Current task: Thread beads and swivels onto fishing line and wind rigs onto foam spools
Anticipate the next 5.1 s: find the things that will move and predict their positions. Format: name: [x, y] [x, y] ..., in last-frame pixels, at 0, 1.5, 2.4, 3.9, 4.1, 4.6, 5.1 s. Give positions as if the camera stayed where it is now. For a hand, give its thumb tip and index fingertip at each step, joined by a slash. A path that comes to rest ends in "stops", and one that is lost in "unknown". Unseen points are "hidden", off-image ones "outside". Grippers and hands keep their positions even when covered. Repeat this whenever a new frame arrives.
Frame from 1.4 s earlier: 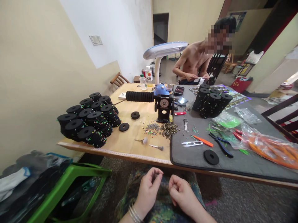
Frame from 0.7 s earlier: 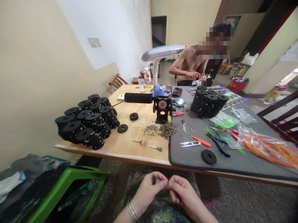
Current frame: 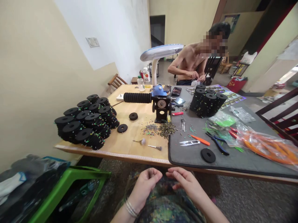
gray stopper bundle with white stem: [156, 147] [156, 147] [157, 148] [164, 180] [164, 183] [161, 184] [159, 178]
left hand: [162, 172]/[160, 177] [128, 141]/[131, 132] [152, 149]/[159, 142] [169, 179]/[164, 182] [168, 179]/[166, 179] [165, 175]/[162, 179] [165, 175]/[163, 178]
right hand: [173, 171]/[168, 171] [171, 163]/[173, 170] [176, 166]/[178, 173] [165, 174]/[168, 179] [166, 173]/[169, 179] [164, 177]/[167, 186] [164, 178]/[167, 186]

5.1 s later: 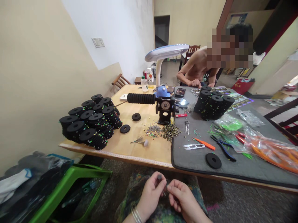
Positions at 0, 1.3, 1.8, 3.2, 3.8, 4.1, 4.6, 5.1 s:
gray stopper bundle with white stem: [161, 183] [164, 184] [162, 186] [156, 180] [156, 187] [153, 184] [153, 182] [154, 177]
left hand: [168, 179]/[165, 182] [168, 183]/[168, 188] [170, 186]/[169, 190] [164, 176]/[165, 178] [168, 185]/[168, 185] [165, 175]/[162, 181] [167, 176]/[165, 183] [166, 173]/[165, 179]
right hand: [166, 182]/[169, 191] [168, 178]/[170, 184] [172, 177]/[174, 184] [171, 193]/[173, 196] [168, 183]/[173, 191] [168, 184]/[170, 191] [169, 176]/[165, 179] [164, 179]/[168, 184]

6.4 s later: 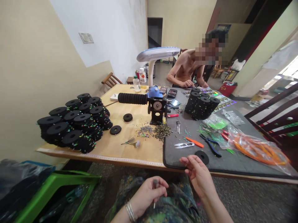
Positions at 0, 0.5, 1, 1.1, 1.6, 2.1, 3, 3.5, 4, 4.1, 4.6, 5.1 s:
gray stopper bundle with white stem: [155, 189] [152, 183] [158, 182] [159, 184] [159, 186] [159, 187] [153, 178] [155, 180] [157, 182] [157, 182] [155, 185] [151, 178]
left hand: [168, 189]/[168, 188] [161, 186]/[161, 181] [161, 177]/[158, 178] [162, 179]/[158, 181] [165, 181]/[159, 185] [165, 181]/[161, 183] [161, 178]/[158, 182] [160, 179]/[159, 184] [161, 183]/[161, 187] [161, 184]/[162, 188] [160, 185]/[161, 189] [158, 177]/[160, 179]
right hand: [188, 156]/[190, 158] [185, 158]/[186, 163] [169, 170]/[171, 178] [167, 172]/[168, 179] [162, 176]/[164, 182] [162, 176]/[165, 183] [160, 182]/[162, 191] [161, 180]/[164, 187] [165, 174]/[167, 181] [166, 173]/[168, 182] [165, 176]/[167, 183] [157, 188]/[160, 192]

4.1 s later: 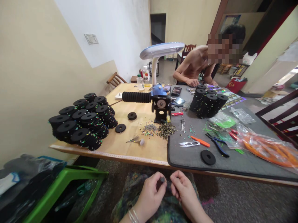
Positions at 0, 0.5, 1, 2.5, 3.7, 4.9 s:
gray stopper bundle with white stem: [162, 181] [159, 184] [155, 177] [158, 178] [154, 145] [154, 145]
left hand: [166, 182]/[166, 187] [164, 183]/[166, 188] [163, 176]/[164, 178] [167, 174]/[166, 181] [164, 137]/[167, 138] [163, 173]/[163, 172]
right hand: [171, 172]/[172, 180] [170, 175]/[172, 182] [162, 186]/[165, 191] [166, 176]/[163, 178] [179, 170]/[179, 176] [166, 178]/[167, 186]

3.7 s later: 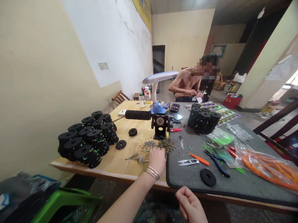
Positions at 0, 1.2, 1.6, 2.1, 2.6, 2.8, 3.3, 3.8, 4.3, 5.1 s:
left hand: [162, 154]/[165, 155] [161, 194]/[161, 194] stops
right hand: [178, 191]/[178, 199] [163, 200]/[165, 211] [164, 199]/[166, 210] [164, 200]/[166, 211] [163, 201]/[166, 211] [163, 201]/[165, 212] [163, 201]/[165, 212] [164, 200]/[165, 211] [163, 200]/[165, 211] [162, 202]/[165, 212]

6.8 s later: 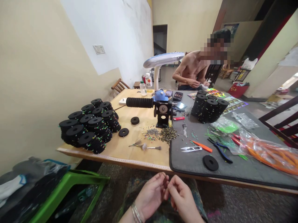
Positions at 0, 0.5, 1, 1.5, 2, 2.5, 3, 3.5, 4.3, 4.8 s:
left hand: [165, 175]/[166, 177] [165, 176]/[167, 177] [166, 176]/[167, 177] [165, 176]/[166, 177] [165, 176]/[166, 178] [167, 178]/[168, 180] [167, 179]/[167, 181] [158, 170]/[155, 170] [166, 160]/[163, 163] [173, 175]/[173, 183]
right hand: [166, 182]/[169, 190] [166, 182]/[169, 190] [166, 182]/[170, 192] [166, 183]/[169, 191] [166, 183]/[169, 192] [166, 180]/[168, 189] [167, 178]/[168, 186] [166, 185]/[168, 193] [174, 179]/[169, 182] [174, 181]/[168, 183]

